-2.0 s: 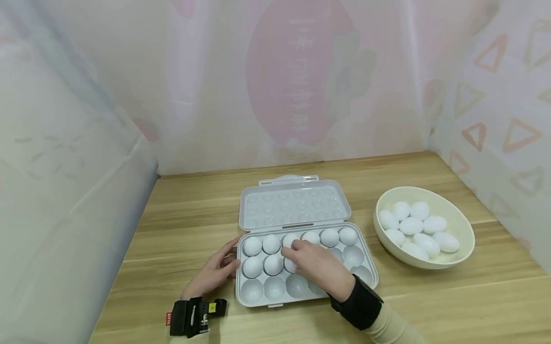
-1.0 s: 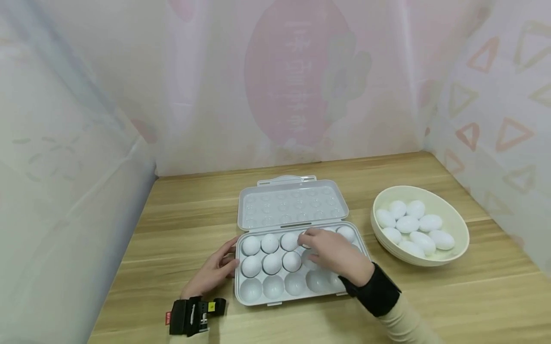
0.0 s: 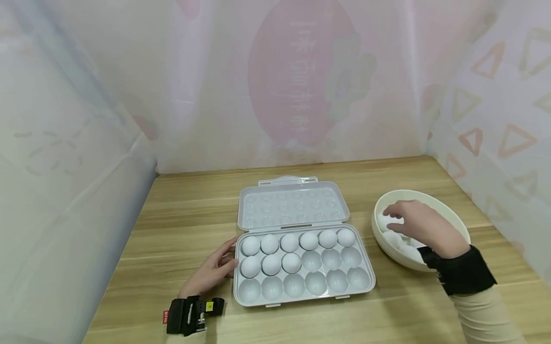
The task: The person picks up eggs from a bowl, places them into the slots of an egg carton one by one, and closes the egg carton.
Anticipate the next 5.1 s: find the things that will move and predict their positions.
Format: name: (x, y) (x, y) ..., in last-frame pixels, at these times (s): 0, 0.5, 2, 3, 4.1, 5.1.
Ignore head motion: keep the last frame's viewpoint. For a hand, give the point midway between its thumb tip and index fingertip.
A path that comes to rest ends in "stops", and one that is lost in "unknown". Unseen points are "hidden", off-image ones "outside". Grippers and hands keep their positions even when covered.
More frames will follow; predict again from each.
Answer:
white egg: (407, 228) (407, 228) (403, 228) (393, 224) (344, 239) (312, 260)
right hand: (378, 221) (397, 224) (399, 228) (387, 225) (341, 239) (309, 255)

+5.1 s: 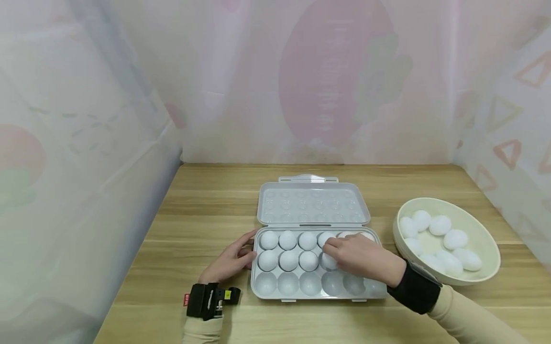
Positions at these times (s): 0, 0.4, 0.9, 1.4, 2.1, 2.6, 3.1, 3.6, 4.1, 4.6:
right hand: (327, 255) (323, 256) (324, 257) (339, 253) (378, 234) (411, 236) (427, 246) (430, 249) (430, 249) (434, 254)

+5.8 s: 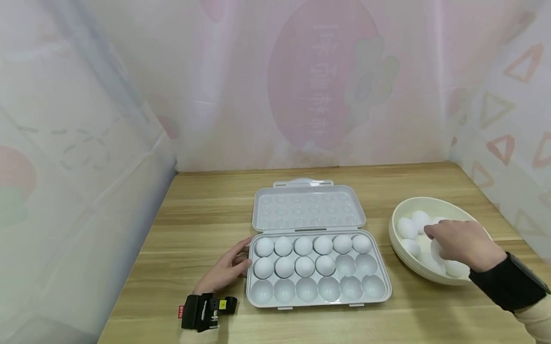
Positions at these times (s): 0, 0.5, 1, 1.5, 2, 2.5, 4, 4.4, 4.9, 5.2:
white egg: (439, 249) (411, 244) (381, 252) (353, 261) (345, 263) stops
right hand: (434, 242) (404, 242) (376, 251) (348, 258) (343, 260) (339, 262) (386, 226) (398, 235) (398, 242) (402, 243)

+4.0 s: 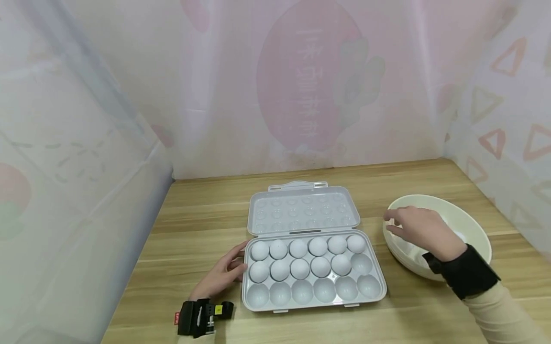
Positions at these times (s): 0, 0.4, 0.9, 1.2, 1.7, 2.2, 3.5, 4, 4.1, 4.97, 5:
white egg: (404, 244) (404, 244) (404, 244) (404, 241) (403, 239) (400, 232) (361, 254) (360, 262) stops
right hand: (379, 225) (392, 234) (393, 241) (396, 242) (395, 240) (391, 232) (352, 250) (350, 263) (350, 264) (354, 260) (354, 260)

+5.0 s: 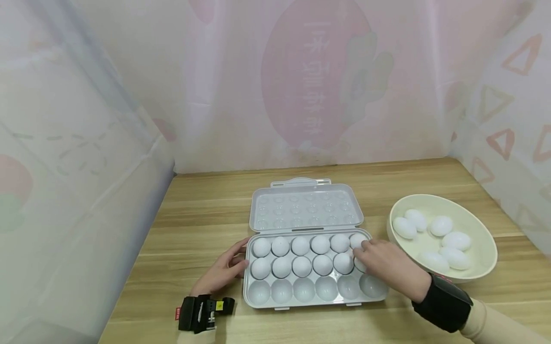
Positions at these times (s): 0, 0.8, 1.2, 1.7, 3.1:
right hand: (357, 259) (388, 234) (399, 229) (403, 230) (403, 226)

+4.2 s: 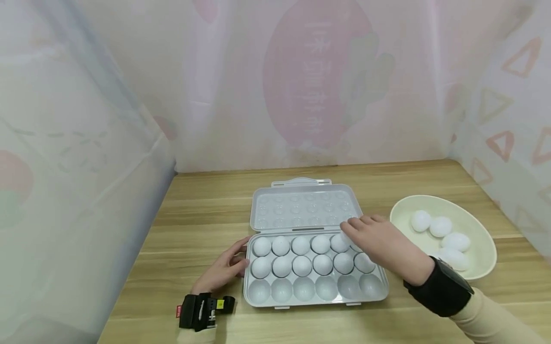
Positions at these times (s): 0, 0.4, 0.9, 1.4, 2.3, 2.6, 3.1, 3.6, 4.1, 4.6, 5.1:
white egg: (353, 238) (321, 247) (287, 266) (265, 282) (258, 290) stops
right hand: (347, 230) (318, 239) (284, 259) (258, 278) (251, 292) (251, 290) (257, 287) (270, 279) (295, 257) (326, 242) (359, 230)

